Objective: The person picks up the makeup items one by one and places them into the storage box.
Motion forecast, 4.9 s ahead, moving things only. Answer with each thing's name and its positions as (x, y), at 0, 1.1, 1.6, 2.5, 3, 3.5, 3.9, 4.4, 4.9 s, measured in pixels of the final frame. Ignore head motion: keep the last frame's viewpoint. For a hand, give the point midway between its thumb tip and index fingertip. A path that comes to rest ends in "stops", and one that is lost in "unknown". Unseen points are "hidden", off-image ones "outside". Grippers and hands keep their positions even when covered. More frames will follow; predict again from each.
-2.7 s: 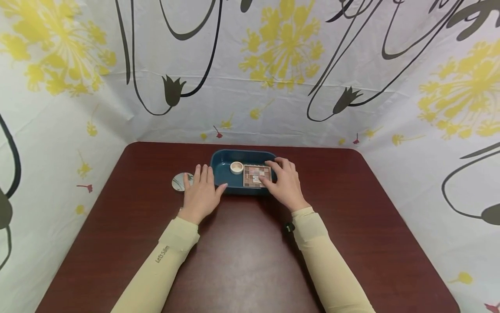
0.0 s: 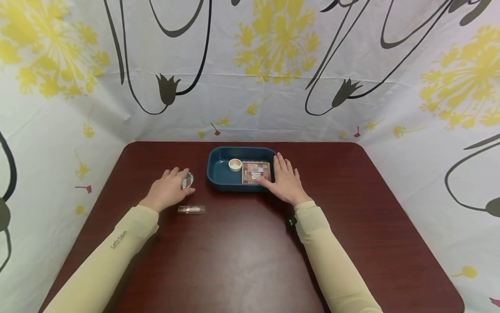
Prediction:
small round mirror: (183, 180) (184, 180) (184, 178) (179, 160) (190, 156) (204, 156) (214, 158) (219, 165) (224, 167)
left hand: (194, 180) (196, 179) (194, 178) (189, 158) (200, 155) (214, 154) (226, 157) (231, 165) (234, 170)

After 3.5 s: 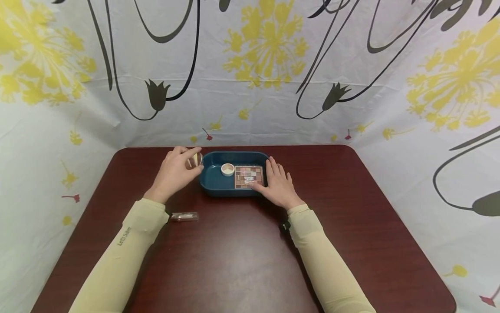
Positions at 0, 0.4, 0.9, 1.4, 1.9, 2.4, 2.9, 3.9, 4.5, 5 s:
small round mirror: (195, 161) (205, 163) (211, 170) (215, 172) (219, 174) (222, 179) stops
left hand: (206, 159) (217, 162) (223, 170) (226, 174) (229, 178) stops

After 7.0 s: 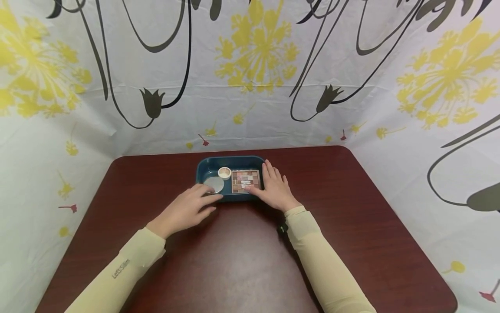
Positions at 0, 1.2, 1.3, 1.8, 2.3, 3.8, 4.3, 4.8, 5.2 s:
clear lipstick tube: hidden hidden hidden hidden (193, 225) (196, 206) (206, 193) (216, 182) (220, 177)
left hand: (223, 204) (215, 231) (215, 231) (209, 230) (203, 228) (205, 209) (215, 197) (225, 186) (229, 180)

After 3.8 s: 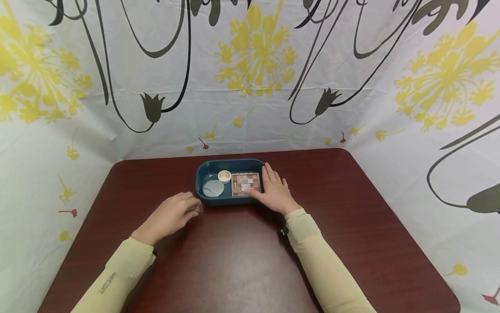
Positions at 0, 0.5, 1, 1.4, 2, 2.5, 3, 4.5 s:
clear lipstick tube: (196, 209) (206, 196) (216, 185) (220, 180) (221, 185) (218, 189) (218, 190) hidden
left hand: (205, 212) (214, 200) (225, 189) (229, 183) (230, 189) (227, 194) (226, 195) (231, 191)

